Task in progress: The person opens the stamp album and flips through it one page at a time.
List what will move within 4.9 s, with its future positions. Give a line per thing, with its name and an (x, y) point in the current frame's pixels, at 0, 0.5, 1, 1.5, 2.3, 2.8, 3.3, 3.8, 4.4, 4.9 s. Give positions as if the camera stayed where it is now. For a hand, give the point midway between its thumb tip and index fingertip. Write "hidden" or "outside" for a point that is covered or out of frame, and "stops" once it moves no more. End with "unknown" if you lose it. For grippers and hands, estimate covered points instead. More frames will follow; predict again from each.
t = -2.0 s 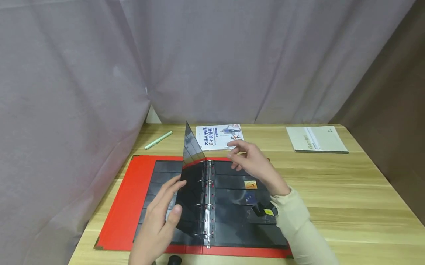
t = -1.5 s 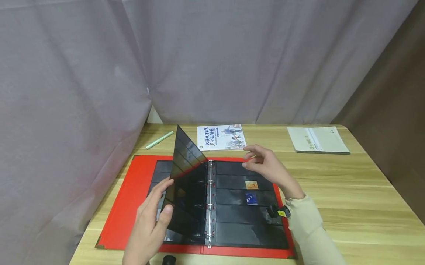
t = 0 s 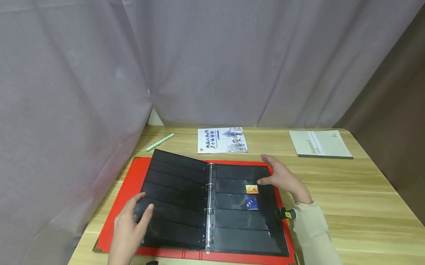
left hand: (157, 197) (154, 200) (156, 204) (156, 208) (166, 205) (178, 195) (187, 200) (189, 208) (189, 209) unknown
right hand: (266, 168) (265, 173) (267, 177) (268, 178) (268, 180) (267, 180) (266, 180) (265, 178) (268, 176) (272, 175)

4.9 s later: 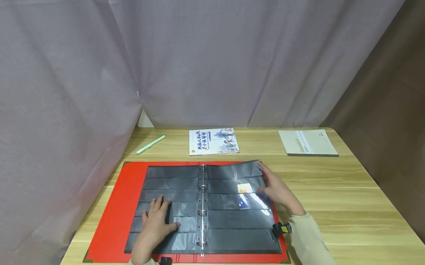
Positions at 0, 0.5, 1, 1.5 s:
right hand: (264, 175) (270, 183) (274, 184) (272, 178)

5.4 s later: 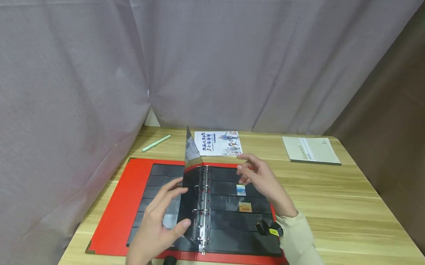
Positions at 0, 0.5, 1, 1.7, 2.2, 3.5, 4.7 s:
black album page with orange and dark blue stamps: (191, 193) (181, 195) (176, 198) (171, 200) (170, 202) stops
left hand: (198, 202) (176, 201) (165, 199) (153, 200) (150, 200) (149, 211) (151, 216)
right hand: (244, 162) (252, 166) (259, 165) (262, 167) (260, 170) (260, 178) (262, 180)

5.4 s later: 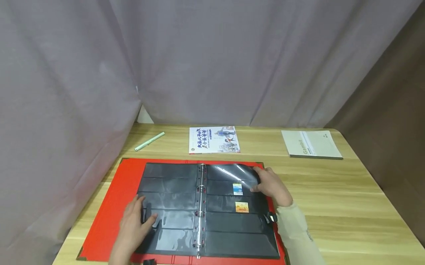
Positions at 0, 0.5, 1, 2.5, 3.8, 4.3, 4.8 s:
black album page with light blue and orange stamps: (236, 208) (237, 207) (236, 208) (237, 207) (234, 201) (229, 197) (223, 194)
left hand: (158, 205) (171, 209) (172, 213) (173, 213) (173, 211) (174, 206) (183, 197)
right hand: (258, 178) (258, 180) (259, 175) (274, 187) (263, 171) (253, 163) (244, 158)

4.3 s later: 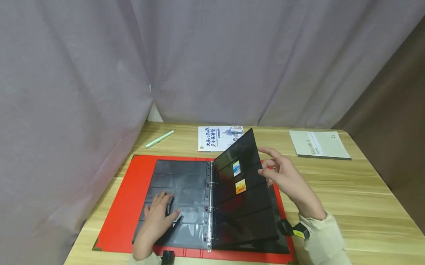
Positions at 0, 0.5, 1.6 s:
black album page with light blue and orange stamps: (242, 191) (237, 188) (219, 188)
left hand: (185, 201) (193, 193) (222, 190)
right hand: (263, 159) (255, 154) (231, 150)

